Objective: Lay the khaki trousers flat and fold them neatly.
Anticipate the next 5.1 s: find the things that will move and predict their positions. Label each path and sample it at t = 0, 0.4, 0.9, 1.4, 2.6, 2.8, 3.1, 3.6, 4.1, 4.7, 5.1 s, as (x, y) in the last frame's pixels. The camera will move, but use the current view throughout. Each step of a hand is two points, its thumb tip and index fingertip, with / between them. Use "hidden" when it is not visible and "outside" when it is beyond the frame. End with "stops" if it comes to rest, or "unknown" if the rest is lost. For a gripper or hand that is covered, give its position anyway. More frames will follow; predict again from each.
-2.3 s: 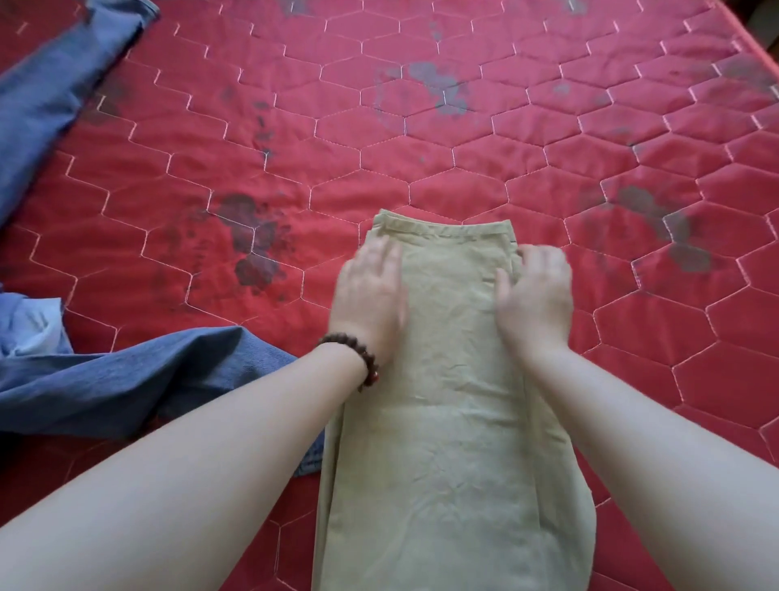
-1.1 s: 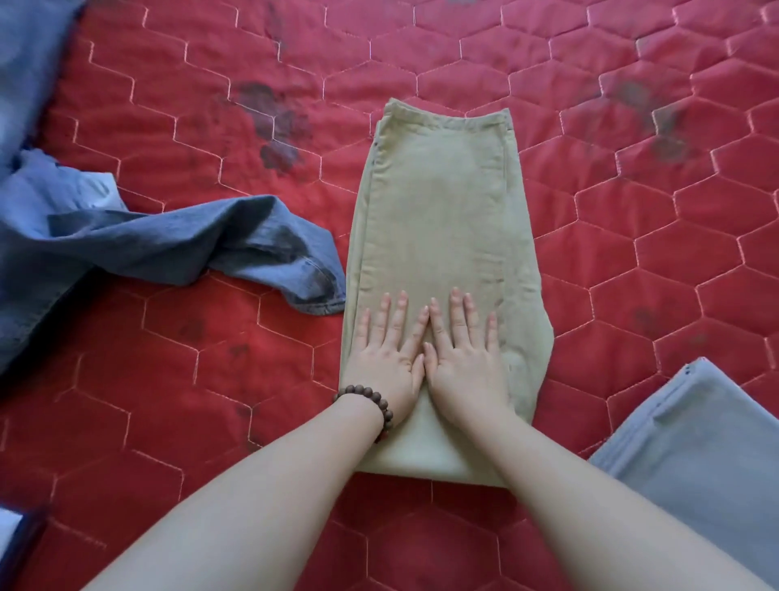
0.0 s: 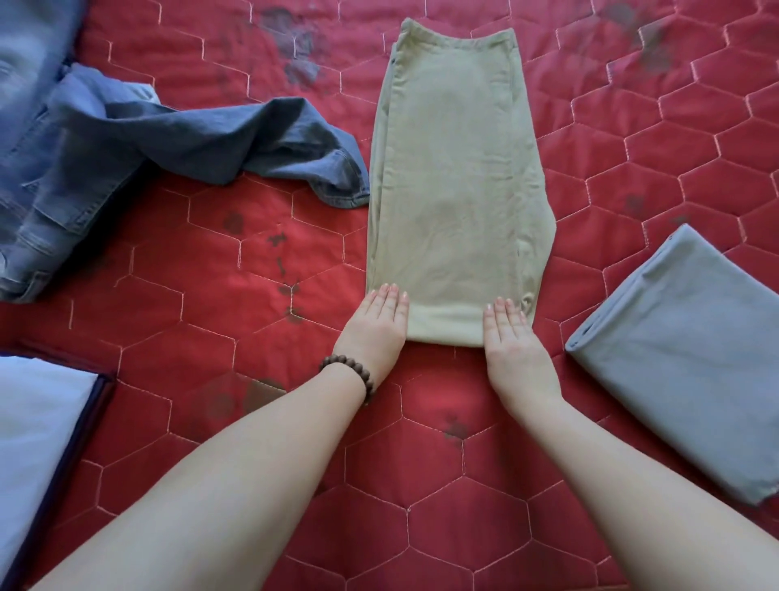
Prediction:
khaki trousers: (453, 189) (453, 189) (442, 345) stops
left hand: (386, 318)/(399, 286) (367, 447)/(376, 423) (386, 563)/(383, 513) (401, 443)/(362, 391) (409, 432)/(363, 380) (424, 325)/(391, 276) (427, 301)/(386, 248) (430, 303)/(384, 252) (426, 304)/(383, 251) (412, 310)/(400, 264) (396, 393)/(387, 337)
right hand: (507, 344)/(504, 320) (501, 475)/(494, 435) (473, 558)/(479, 510) (373, 410)/(357, 373) (447, 422)/(442, 380) (442, 382)/(431, 344) (444, 274)/(429, 242) (377, 237)/(360, 213) (410, 235)/(406, 199) (498, 345)/(508, 305) (503, 417)/(500, 373)

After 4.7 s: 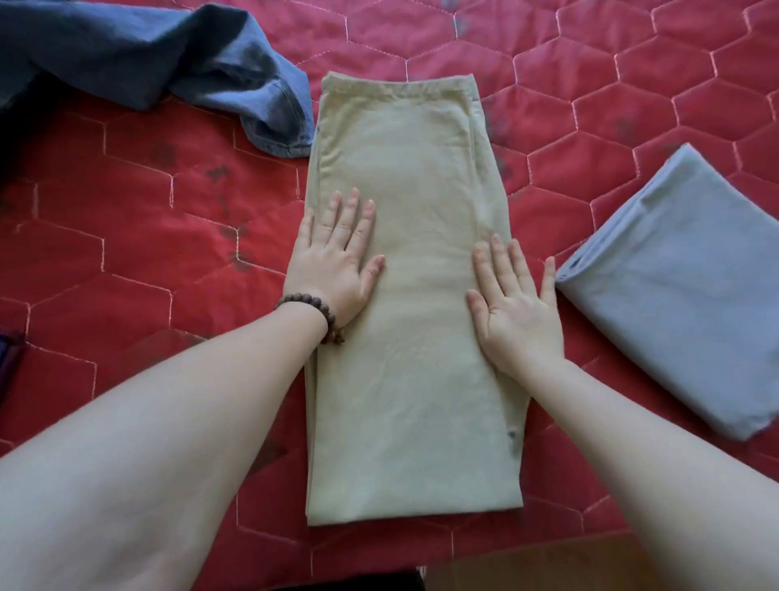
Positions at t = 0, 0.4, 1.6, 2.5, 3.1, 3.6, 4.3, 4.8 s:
khaki trousers: (414, 292) (414, 292) (406, 251) (406, 227) (406, 228) (406, 228) (406, 228) (405, 261)
left hand: (380, 253)/(365, 200) (363, 346)/(351, 284) (322, 282)/(329, 292) (327, 214)/(302, 177) (391, 244)/(369, 190) (389, 244)/(366, 190) (386, 235)/(356, 174) (361, 263)/(351, 210)
right hand: (478, 288)/(488, 243) (484, 366)/(480, 319) (482, 283)/(480, 290) (490, 223)/(518, 197) (432, 214)/(456, 170) (392, 167)/(385, 127) (444, 265)/(473, 214) (437, 271)/(480, 203)

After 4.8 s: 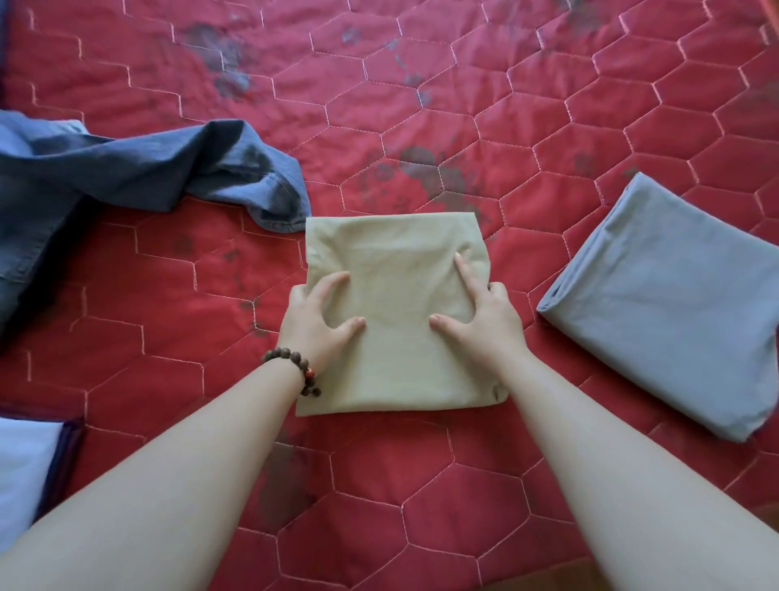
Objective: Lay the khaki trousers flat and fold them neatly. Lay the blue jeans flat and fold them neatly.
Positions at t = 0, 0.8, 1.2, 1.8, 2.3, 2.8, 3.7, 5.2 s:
khaki trousers: (399, 311) (754, 297) (736, 287) (755, 278) (755, 278) (755, 278) (755, 278) hidden
blue jeans: (55, 171) (55, 171) (55, 171) (55, 171) (55, 171) (55, 171) (55, 171) outside
left hand: (361, 317)/(347, 272) (662, 275)/(685, 222) (638, 270)/(657, 221) (684, 244)/(690, 206) (671, 288)/(663, 244) (626, 313)/(607, 252) outside outside
right hand: (430, 315)/(459, 251) (763, 328)/outside (738, 320)/outside (680, 260)/(713, 224) (711, 297)/(746, 267) (677, 335)/(740, 316) outside outside

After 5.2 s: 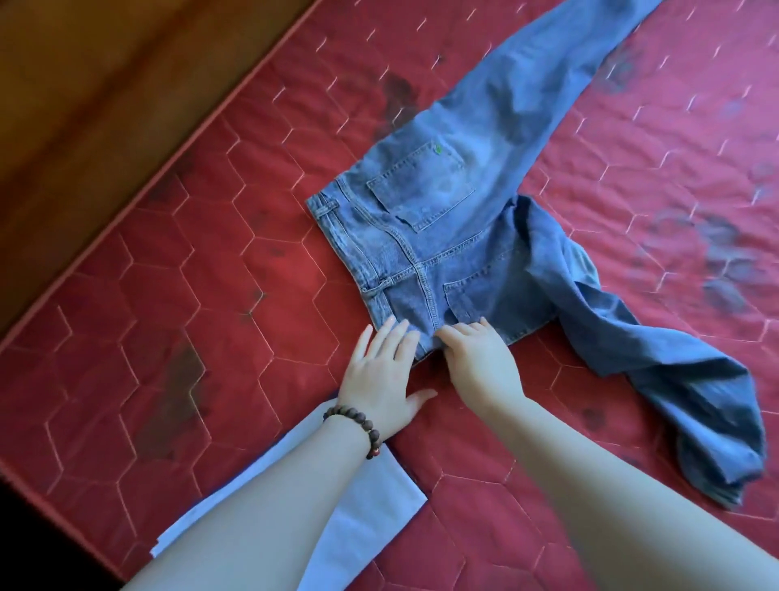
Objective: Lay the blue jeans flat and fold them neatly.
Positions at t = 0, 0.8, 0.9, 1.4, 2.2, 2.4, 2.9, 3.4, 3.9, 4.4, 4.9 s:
blue jeans: (505, 219) outside hidden hidden hidden hidden hidden hidden hidden hidden hidden

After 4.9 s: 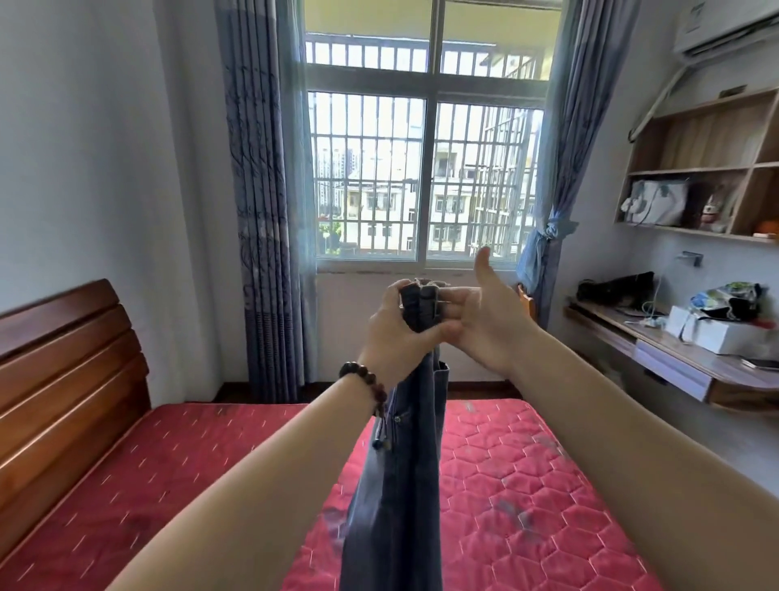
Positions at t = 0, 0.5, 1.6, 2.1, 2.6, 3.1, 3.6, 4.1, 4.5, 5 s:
blue jeans: (402, 469) (415, 443) (348, 429) (359, 410) (376, 409) (360, 418) (370, 449) (348, 469) (350, 511) outside
left hand: (452, 320)/(420, 288) (365, 289)/(365, 284) (296, 227)/(296, 222) (246, 230)/(249, 222) (268, 235)/(272, 226) (253, 240)/(257, 228) (312, 254)/(320, 242) (275, 283)/(275, 261) (251, 297)/(266, 294) (211, 461)/(237, 453)
right hand: (476, 249)/(414, 301) (448, 304)/(445, 294) (418, 437)/(422, 395) (442, 377)/(437, 385) (468, 363)/(464, 376) (461, 372)/(453, 363) (390, 380)/(387, 352) (366, 314)/(371, 308) (358, 314)/(361, 302) outside

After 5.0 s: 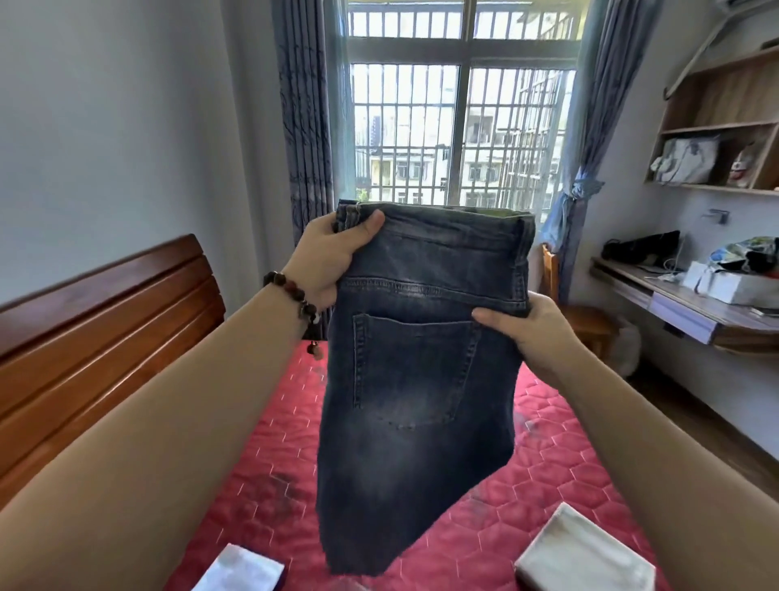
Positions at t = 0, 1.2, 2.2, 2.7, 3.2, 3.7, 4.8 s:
blue jeans: (414, 420) (416, 510) (422, 559) (416, 549) stops
left hand: (385, 215)/(386, 224) (390, 386)/(379, 387) (385, 456)/(378, 465) (405, 460)/(401, 445) (402, 452)/(400, 436) (404, 513)/(401, 490) outside
right hand: (476, 315)/(474, 300) (434, 401)/(435, 396) (430, 456)/(436, 462) (405, 459)/(402, 447) (404, 449)/(405, 434) (403, 506)/(406, 488) outside

